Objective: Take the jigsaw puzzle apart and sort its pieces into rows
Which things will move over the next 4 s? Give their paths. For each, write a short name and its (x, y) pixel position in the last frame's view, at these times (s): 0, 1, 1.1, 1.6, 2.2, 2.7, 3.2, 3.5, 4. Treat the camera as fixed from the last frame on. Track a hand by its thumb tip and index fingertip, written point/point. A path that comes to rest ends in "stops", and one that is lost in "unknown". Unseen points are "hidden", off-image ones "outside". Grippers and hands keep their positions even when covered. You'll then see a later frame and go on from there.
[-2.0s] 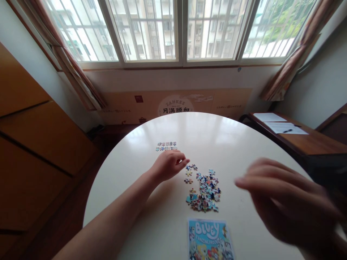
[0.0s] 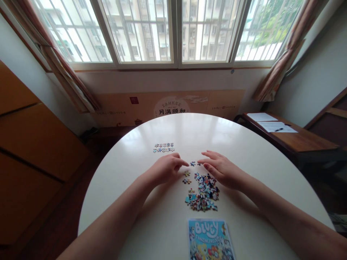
blue and dark puzzle piece: hidden hidden hidden hidden hidden hidden (182, 156) (153, 155) (156, 159)
yellow and blue puzzle piece: (187, 173) (191, 174) (191, 169) (189, 165) stops
orange multicolored puzzle piece: (187, 181) (190, 176) (190, 170) hidden hidden hidden hidden hidden hidden
left hand: (181, 166)/(190, 167) (173, 172)/(189, 178) (173, 170)/(190, 173) (181, 175)/(195, 181) (189, 175)/(201, 175) (199, 184)/(206, 183) (181, 158)/(180, 160) (149, 158)/(149, 160) (156, 160)/(152, 162)
right hand: (204, 165)/(197, 163) (204, 168)/(197, 171) (204, 166)/(198, 168) (206, 170)/(201, 180) (209, 159)/(203, 167) (209, 159)/(206, 171) (213, 158)/(202, 163) stops

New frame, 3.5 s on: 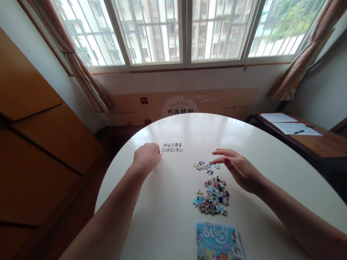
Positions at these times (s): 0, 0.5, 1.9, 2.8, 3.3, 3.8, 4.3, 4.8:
left hand: (157, 156)/(158, 158) (164, 158)/(160, 160) (160, 152)/(152, 144) (161, 151)/(151, 143) (161, 150)/(151, 142) (168, 143)/(167, 139) (198, 174)/(202, 178) (211, 177)/(210, 175)
right hand: (224, 160)/(212, 164) (224, 160)/(211, 162) (219, 166)/(210, 168) (219, 165)/(211, 168) (219, 164)/(211, 167) (220, 179)/(217, 179) (218, 181)/(217, 178) (216, 174)/(215, 174)

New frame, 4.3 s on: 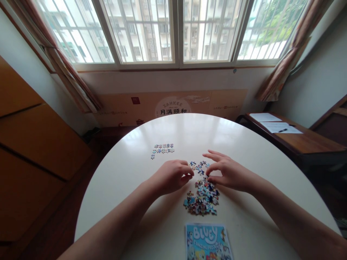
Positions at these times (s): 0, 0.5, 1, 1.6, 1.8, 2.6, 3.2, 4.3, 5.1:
blue and white puzzle piece: hidden (203, 173) (187, 170) (169, 171) (168, 170) (161, 162) (160, 159) stops
left hand: (189, 176)/(193, 179) (201, 178)/(200, 176) (185, 172)/(187, 175) (165, 171)/(170, 169) (164, 172)/(168, 171) (160, 159)/(162, 158) (157, 158)/(158, 157) (156, 158)/(156, 157) (155, 154)/(157, 154)
right hand: (209, 181)/(208, 179) (206, 176)/(205, 176) (204, 172)/(199, 171) (207, 171)/(202, 170) (206, 171)/(201, 171) stops

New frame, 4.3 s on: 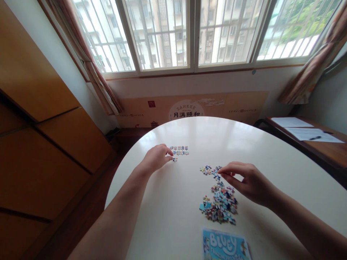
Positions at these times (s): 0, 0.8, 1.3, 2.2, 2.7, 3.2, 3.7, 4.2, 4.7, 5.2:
light blue patterned puzzle piece: hidden hidden hidden hidden hidden hidden (216, 177) (189, 168) (182, 167) (180, 161)
left hand: (172, 158)/(172, 157) (171, 154)/(172, 154) (173, 159)/(175, 159) (172, 158)/(174, 158) (191, 171)/(194, 172) (200, 184)/(202, 185) (211, 185)/(211, 183) (187, 168)/(187, 173) (178, 167)/(178, 164) (179, 162)/(182, 162)
right hand: (224, 177)/(218, 176) (225, 177)/(220, 177) (224, 178)/(219, 178) (226, 177)/(220, 176) (225, 191)/(216, 192) (224, 195)/(218, 195) (219, 179)/(219, 180) (223, 172)/(219, 171) (224, 174)/(218, 174) (224, 176)/(217, 176)

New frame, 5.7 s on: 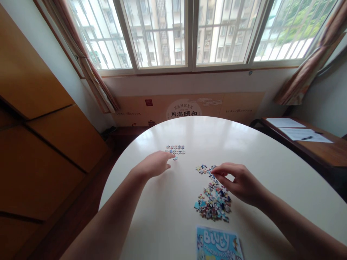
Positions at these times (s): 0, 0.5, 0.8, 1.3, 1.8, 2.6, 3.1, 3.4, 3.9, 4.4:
turquoise puzzle piece: hidden hidden hidden hidden (197, 207) (199, 206) (199, 206) (187, 184) (186, 180) (185, 166)
left hand: (169, 166)/(174, 158) (175, 173)/(174, 160) (176, 173)/(174, 160) (175, 172)/(172, 160) (176, 172)/(173, 159) (195, 206)/(191, 200) (196, 205)/(187, 196) (185, 184)/(179, 181) (185, 183)/(186, 180) (179, 161)/(184, 162)
right hand: (217, 176)/(211, 176) (216, 177)/(211, 177) (216, 177)/(211, 177) (216, 178)/(211, 178) (217, 177)/(212, 177) (211, 209)/(202, 209) (214, 211)/(204, 209) (214, 207)/(207, 209) (213, 198)/(205, 201) (213, 196)/(205, 199)

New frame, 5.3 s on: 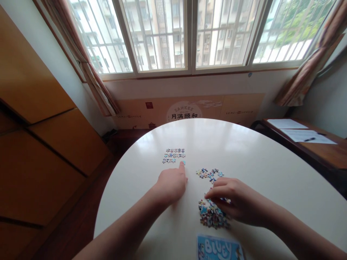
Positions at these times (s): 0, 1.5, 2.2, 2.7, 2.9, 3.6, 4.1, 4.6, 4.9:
left hand: (185, 179)/(182, 163) (189, 173)/(183, 161) (204, 197)/(212, 195) (203, 195)/(209, 197) (203, 194)/(207, 196) (206, 203)/(193, 199) (206, 203)/(192, 199) (205, 215)/(192, 204) (203, 211)/(191, 203)
right hand: (214, 201)/(206, 205) (220, 187)/(212, 187) (225, 182)/(218, 187) (232, 192)/(224, 194) (231, 197)/(226, 198) (233, 223)/(231, 224) (239, 219)/(239, 221) (233, 222)/(225, 224) (229, 223)/(223, 228)

